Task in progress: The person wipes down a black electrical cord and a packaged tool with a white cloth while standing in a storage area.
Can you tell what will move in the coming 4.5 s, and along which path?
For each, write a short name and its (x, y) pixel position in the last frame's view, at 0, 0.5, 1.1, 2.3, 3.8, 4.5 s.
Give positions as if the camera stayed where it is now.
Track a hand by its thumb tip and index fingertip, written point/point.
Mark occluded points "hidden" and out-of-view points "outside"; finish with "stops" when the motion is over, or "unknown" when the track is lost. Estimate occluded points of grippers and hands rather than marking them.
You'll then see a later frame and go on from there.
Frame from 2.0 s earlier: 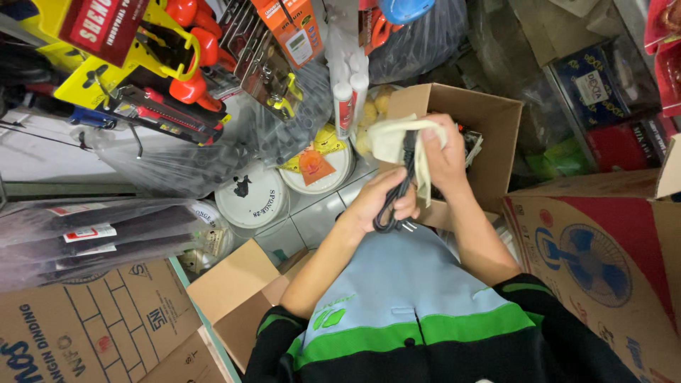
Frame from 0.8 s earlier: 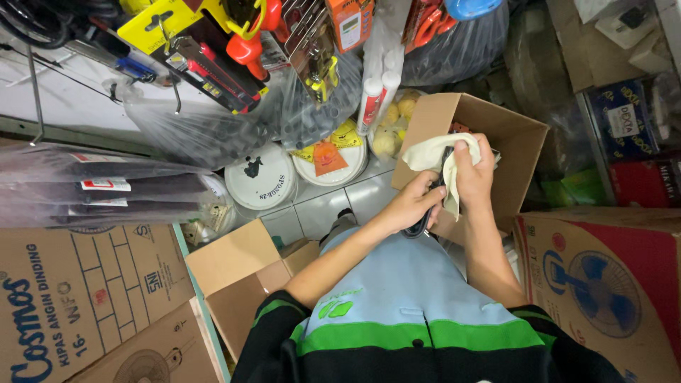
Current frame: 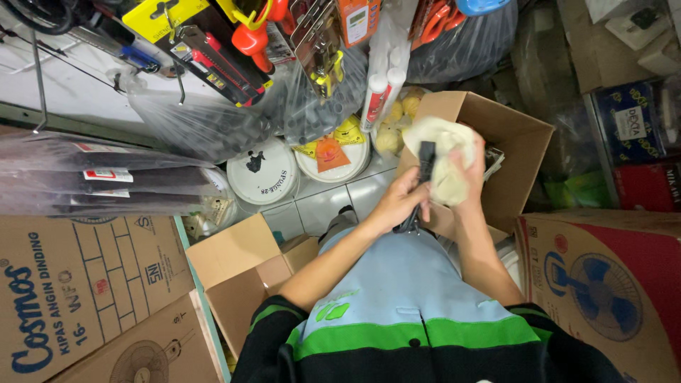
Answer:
white cloth: (445, 155) (431, 142) (436, 157) (464, 157) (459, 167) (506, 166)
thick black bundled power cord: (419, 186) (410, 171) (421, 170) (444, 183) (430, 193) (449, 181)
left hand: (431, 187)/(434, 184) (420, 174)/(412, 160) (423, 184)/(422, 170) (425, 196)/(426, 159) (439, 191)/(439, 193) (444, 202)/(449, 187)
right hand: (448, 152)/(455, 133) (427, 168)/(438, 144) (440, 166)/(444, 146) (464, 152)/(455, 148) (460, 158)/(463, 148) (537, 145)/(519, 135)

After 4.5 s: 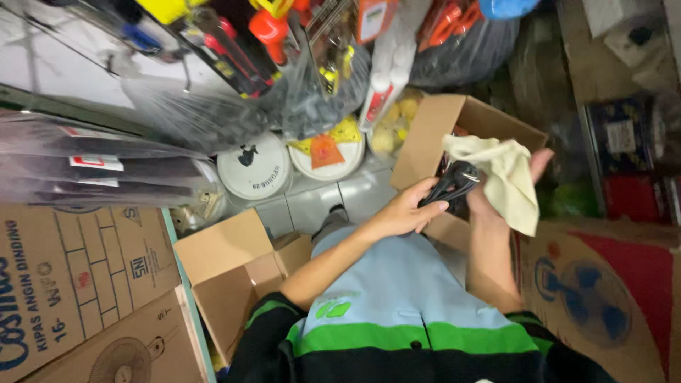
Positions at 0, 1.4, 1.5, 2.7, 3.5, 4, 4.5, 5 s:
white cloth: (504, 174) (452, 173) (440, 171) (359, 116) (308, 33) (306, 4) outside outside
thick black bundled power cord: (449, 186) (419, 146) (372, 127) hidden hidden hidden hidden hidden
left hand: (443, 206)/(448, 192) (413, 168)/(404, 141) (382, 143)/(372, 116) unknown
right hand: (536, 156)/(519, 145) (431, 158)/(434, 114) (420, 156)/(427, 97) (377, 10)/outside unknown

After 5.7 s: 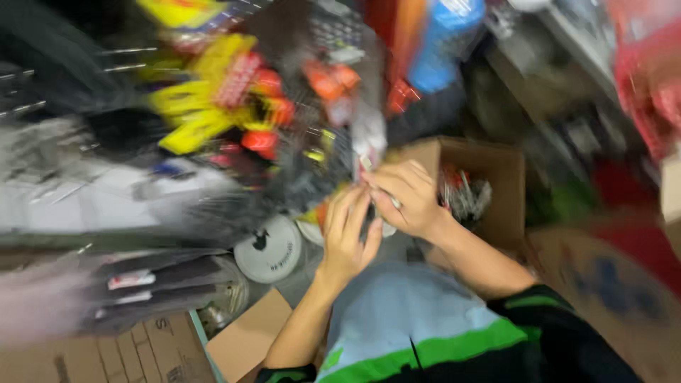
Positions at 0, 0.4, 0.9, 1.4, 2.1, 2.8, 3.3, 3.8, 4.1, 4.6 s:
white cloth: (392, 199) (455, 276) (451, 268) (432, 249) (456, 248) (444, 293) (457, 283) (448, 278) (450, 279) (462, 268)
black bundled power cord with connector: hidden hidden hidden hidden hidden (400, 258) (404, 244) (400, 251) (402, 251) (393, 245)
thin black coiled cord: hidden hidden hidden hidden hidden (412, 230) (430, 227) (423, 225) (421, 225) (429, 218)
left hand: (379, 215)/(368, 186) (435, 260)/(435, 242) (442, 245)/(442, 228) (441, 247)/(441, 230) (443, 242)/(444, 226) (407, 237)/(417, 240) (415, 234)/(413, 237) (405, 247)/(403, 237) (409, 243)/(405, 237) (397, 236)/(396, 232)
right hand: (373, 187)/(369, 172) (442, 242)/(446, 243) (443, 242)/(447, 226) (424, 230)/(455, 218) (446, 224)/(447, 220) (416, 263)/(412, 250) (436, 251)/(436, 246) (427, 249)/(427, 242) (428, 252)/(426, 243) (445, 239)/(442, 236)

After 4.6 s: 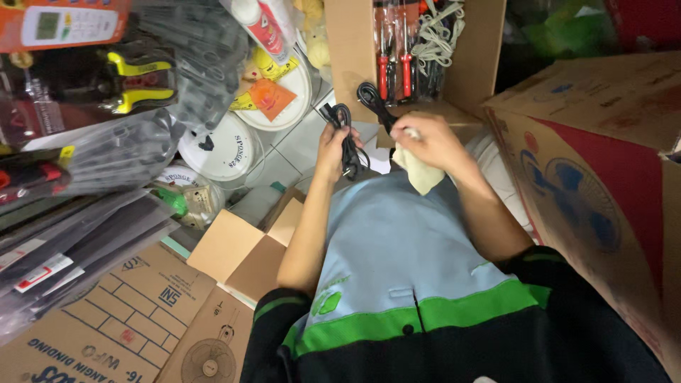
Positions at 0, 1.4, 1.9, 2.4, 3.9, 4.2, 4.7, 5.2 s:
white cloth: (420, 168) (349, 84) (354, 105) (339, 112) (350, 97) (356, 107) (363, 100) (366, 99)
black bundled power cord with connector: (345, 140) (327, 106) (333, 163) (332, 141) (335, 140) (341, 144) (337, 153) (339, 146)
thin black coiled cord: (378, 106) hidden (384, 176) stops
left hand: (347, 129)/(347, 123) (335, 130)/(321, 113) (324, 124)/(346, 139) (335, 127)/(336, 110) (340, 128)/(324, 104) (340, 126)/(331, 105) (335, 135)/(332, 111) (348, 136)/(337, 105)
right hand: (399, 135)/(396, 129) (340, 74)/(335, 54) (348, 95)/(341, 74) (330, 115)/(327, 82) (347, 95)/(339, 73) (347, 110)/(337, 84) (361, 88)/(349, 69) (363, 91)/(354, 76)

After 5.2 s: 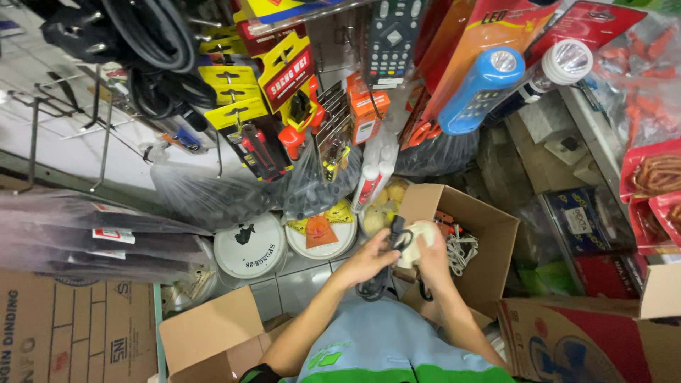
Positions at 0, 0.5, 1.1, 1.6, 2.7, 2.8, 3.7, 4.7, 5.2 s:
white cloth: (416, 240) (418, 237) (417, 223) (410, 229) (423, 233) (421, 232) (378, 253) (334, 259) (268, 201)
black bundled power cord with connector: (384, 261) (390, 260) (391, 264) (365, 225) (401, 237) (398, 234) (353, 200) (253, 199) (154, 99)
left hand: (397, 255)/(396, 235) (409, 257)/(412, 240) (402, 244)/(406, 236) (387, 230)/(388, 216) (408, 253)/(407, 238) (405, 247)/(403, 229) (349, 199)/(358, 192) (286, 207)/(265, 176) (209, 118)/(119, 75)
right hand: (416, 235)/(415, 224) (412, 230)/(415, 216) (413, 224)/(419, 206) (409, 225)/(414, 212) (423, 217)/(419, 210) (421, 213)/(418, 206) (381, 229)/(380, 214) (325, 245)/(317, 200) (263, 173)/(247, 132)

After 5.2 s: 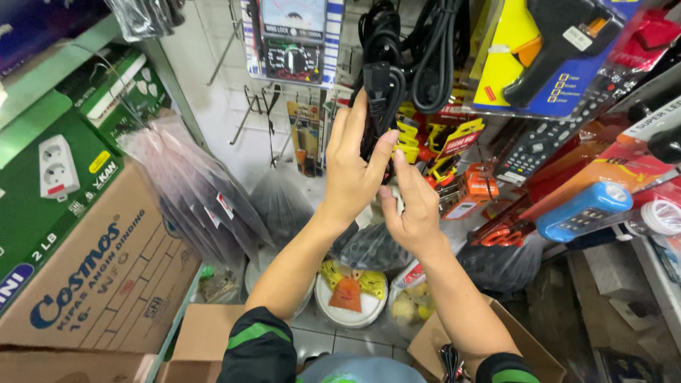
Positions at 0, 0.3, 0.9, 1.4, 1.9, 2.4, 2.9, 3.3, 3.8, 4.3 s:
white cloth: (381, 207) (392, 187) (383, 167) (385, 165) (428, 177) (461, 311) outside outside (471, 343) (474, 297)
black bundled power cord with connector: (380, 106) (388, 76) (389, 40) (393, 31) (393, 38) hidden hidden hidden hidden hidden
thin black coiled cord: (451, 363) (451, 363) (451, 363) (451, 363) (451, 363) (457, 348) (460, 339) (440, 343) (448, 297) (421, 270)
left hand: (394, 131)/(364, 87) (403, 109)/(374, 62) (401, 72)/(378, 32) (398, 66)/(376, 30) (403, 151)/(382, 108) (459, 314)/(466, 289) (458, 353)/(463, 339) (438, 352)/(433, 332) (453, 294)/(460, 299) (424, 270)/(433, 263)
right hand: (383, 187)/(399, 152) (389, 170)/(404, 126) (392, 138)/(404, 88) (392, 136)/(405, 80) (415, 164)/(428, 134) (462, 297)/(459, 302) (468, 367)/(472, 358) (441, 360)/(456, 357) (479, 322)/(476, 315) (526, 308)/(504, 288)

